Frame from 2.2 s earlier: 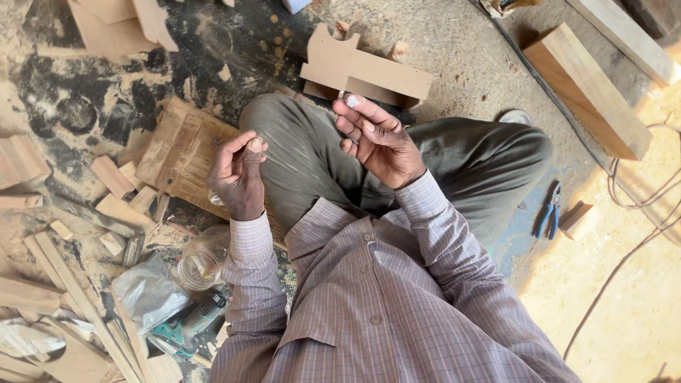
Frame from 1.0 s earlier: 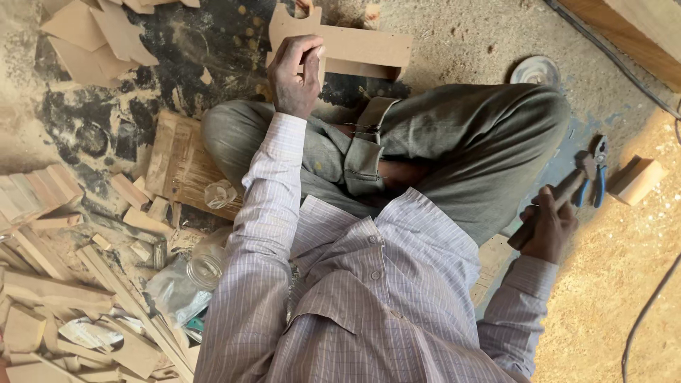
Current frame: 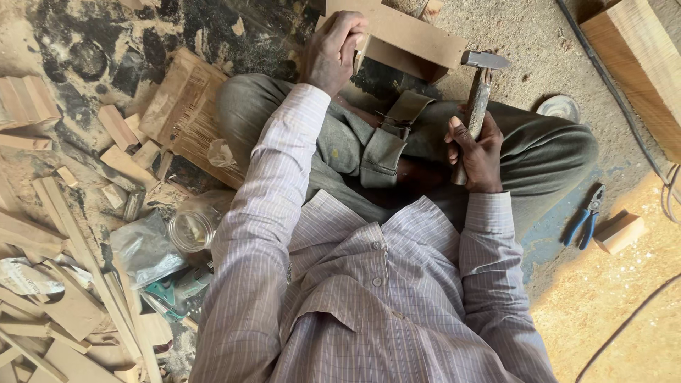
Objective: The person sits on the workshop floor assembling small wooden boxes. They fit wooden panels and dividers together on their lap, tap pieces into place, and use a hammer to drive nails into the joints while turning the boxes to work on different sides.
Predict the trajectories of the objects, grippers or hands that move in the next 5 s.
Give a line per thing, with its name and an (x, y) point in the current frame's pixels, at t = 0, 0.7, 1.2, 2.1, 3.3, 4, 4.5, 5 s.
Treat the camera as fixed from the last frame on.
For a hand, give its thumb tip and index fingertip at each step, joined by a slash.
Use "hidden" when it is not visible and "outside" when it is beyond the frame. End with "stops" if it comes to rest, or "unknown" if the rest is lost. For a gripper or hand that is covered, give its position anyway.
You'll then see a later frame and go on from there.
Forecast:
wooden-handled hammer: (477, 109) (472, 97) (471, 97) (489, 82) (466, 48) (463, 53) (463, 55) (470, 49)
truck-shaped wooden box assembly: (392, 36) (392, 36) (392, 36) (392, 36) (367, 28) (369, 35) (370, 37) (366, 33)
left hand: (357, 28)/(362, 22) (361, 38)/(359, 24) (358, 43)/(356, 40) (344, 38)/(339, 42) (334, 44)/(321, 16) (336, 48)/(328, 41) (337, 49)/(329, 43) (346, 48)/(333, 37)
right hand: (452, 120)/(458, 108) (452, 113)/(458, 105) (451, 115)/(457, 105) (462, 97)/(476, 90) (437, 53)/(458, 49) (440, 52)/(458, 48) (439, 51)/(457, 47) (453, 51)/(493, 37)

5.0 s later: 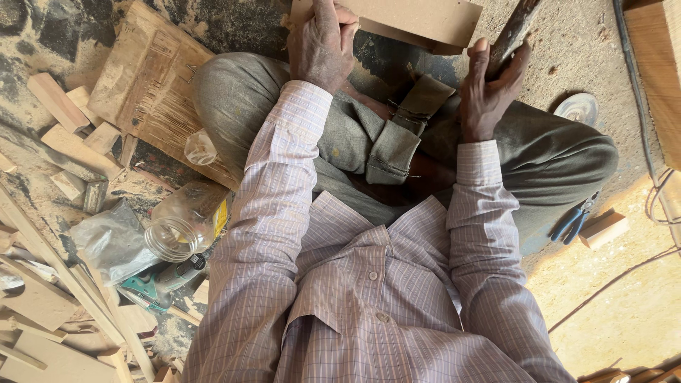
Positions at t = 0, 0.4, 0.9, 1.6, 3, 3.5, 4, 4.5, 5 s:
wooden-handled hammer: (505, 40) (411, 55) (401, 49) (403, 43) (404, 43) (404, 45) outside outside outside
truck-shaped wooden box assembly: (392, 17) (390, 18) (394, 14) (391, 13) (390, 12) (391, 7) outside stops
left hand: (357, 20)/(342, 7) (358, 24)/(341, 2) (361, 22)/outside (361, 20)/outside (355, 19)/outside (341, 5)/outside (347, 11)/outside (356, 2)/outside (352, 1)/outside
right hand: (484, 39)/(530, 23) (409, 87)/(441, 37) (400, 77)/(413, 31) (402, 75)/(417, 31) (404, 74)/(420, 27) (400, 74)/(426, 24) (373, 22)/outside (369, 13)/outside (369, 11)/outside

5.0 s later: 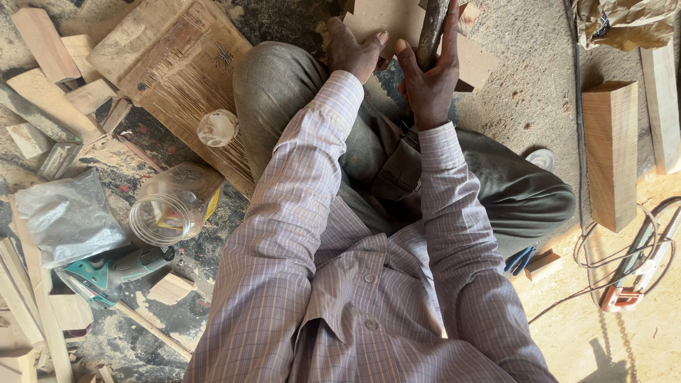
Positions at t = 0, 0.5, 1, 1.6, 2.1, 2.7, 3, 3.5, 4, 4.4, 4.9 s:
wooden-handled hammer: (430, 36) (420, 61) (423, 59) (423, 49) (426, 52) (427, 71) (423, 71) (428, 71) (435, 72) (426, 76) (429, 77)
right hand: (403, 44)/(456, 3) (422, 89)/(431, 39) (426, 83)/(426, 33) (426, 80)/(427, 31) (428, 84)/(439, 35) (429, 104)/(443, 58) (426, 99)/(439, 53) (429, 101)/(444, 55) (429, 99)/(452, 58) (421, 103)/(439, 63) (422, 102)/(444, 62)

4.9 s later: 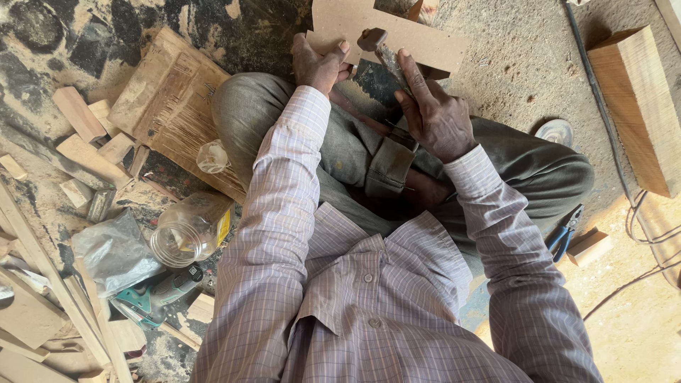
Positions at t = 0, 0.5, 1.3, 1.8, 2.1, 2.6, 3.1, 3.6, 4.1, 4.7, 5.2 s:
wooden-handled hammer: (395, 69) (389, 52) (390, 59) (392, 65) (395, 64) (396, 69) (454, 101) (449, 100) (420, 108) (399, 112) (401, 114)
truck-shaped wooden box assembly: (387, 41) (382, 39) (384, 40) (386, 39) (386, 40) (384, 40) (386, 36) (383, 37) (380, 37) (381, 36) (385, 20)
left hand: (345, 42)/(319, 35) (345, 39)/(320, 32) (348, 35)/(320, 28) (347, 38)/(320, 33) (347, 36)/(321, 33) (346, 37)/(320, 33) (356, 54)/(301, 19) (349, 65)/(302, 21) (351, 67)/(315, 34) (341, 71)/(322, 8) (332, 27)/outside
right hand: (395, 95)/(404, 52) (375, 84)/(385, 58) (380, 84)/(409, 49) (389, 92)/(402, 55) (391, 93)/(402, 55) (394, 99)/(412, 55) (442, 117)/(476, 84) (439, 116)/(469, 83) (414, 122)/(438, 89) (398, 112)/(410, 87) (399, 114)/(412, 87)

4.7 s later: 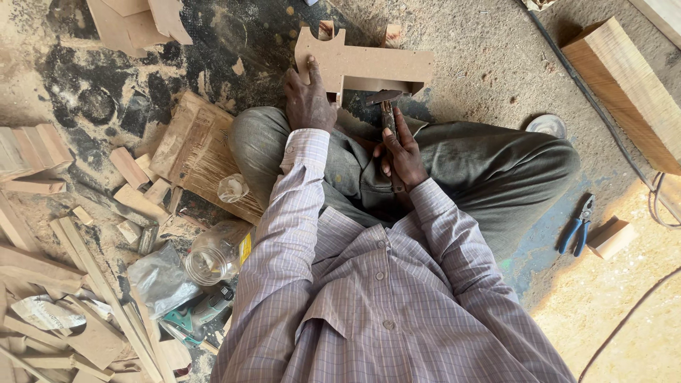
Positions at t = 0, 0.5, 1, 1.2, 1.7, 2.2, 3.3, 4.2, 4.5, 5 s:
wooden-handled hammer: (389, 130) (391, 131) (396, 129) (404, 125) (444, 148) (442, 135) (438, 141) stops
left hand: (333, 102)/(309, 54) (320, 68)/(308, 26) (311, 85)/(312, 58) (303, 87)/(293, 63) (236, 91)/(224, 78) (217, 144)/(220, 140) (240, 141)/(227, 139) (333, 57)/(334, 50) (341, 56)/(328, 36) (341, 58)/(328, 41)
right hand: (387, 130)/(397, 106) (387, 132)/(398, 105) (389, 130)/(406, 103) (391, 129)/(411, 98) (427, 159)/(433, 145) (427, 147)/(434, 137) (422, 155)/(429, 141) stops

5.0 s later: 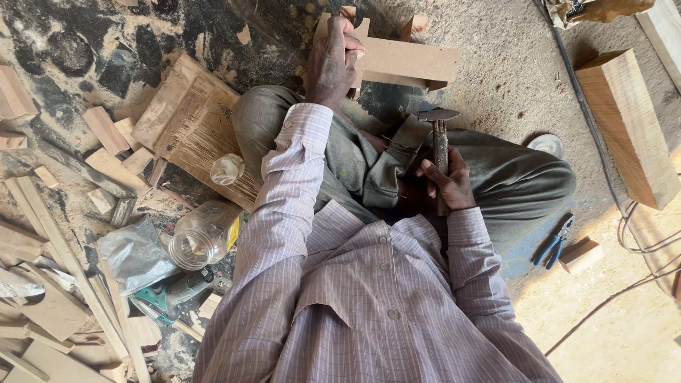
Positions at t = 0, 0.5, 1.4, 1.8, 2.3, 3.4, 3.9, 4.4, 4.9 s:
wooden-handled hammer: (441, 151) (441, 151) (391, 70) (399, 66) (399, 64) (397, 65) (394, 67) stops
left hand: (358, 47)/(349, 27) (359, 45)/(351, 29) (366, 56)/(352, 35) (368, 53)/(354, 35) (367, 55)/(351, 34) (374, 74)/(347, 30) (369, 75)/(351, 38) stops
right hand: (425, 162)/(433, 150) (443, 159)/(436, 151) (398, 97)/(404, 58) (399, 95)/(410, 56) (400, 98)/(409, 58) (401, 96)/(411, 56) (403, 95)/(408, 57) (402, 98)/(407, 61) (400, 100)/(405, 63)

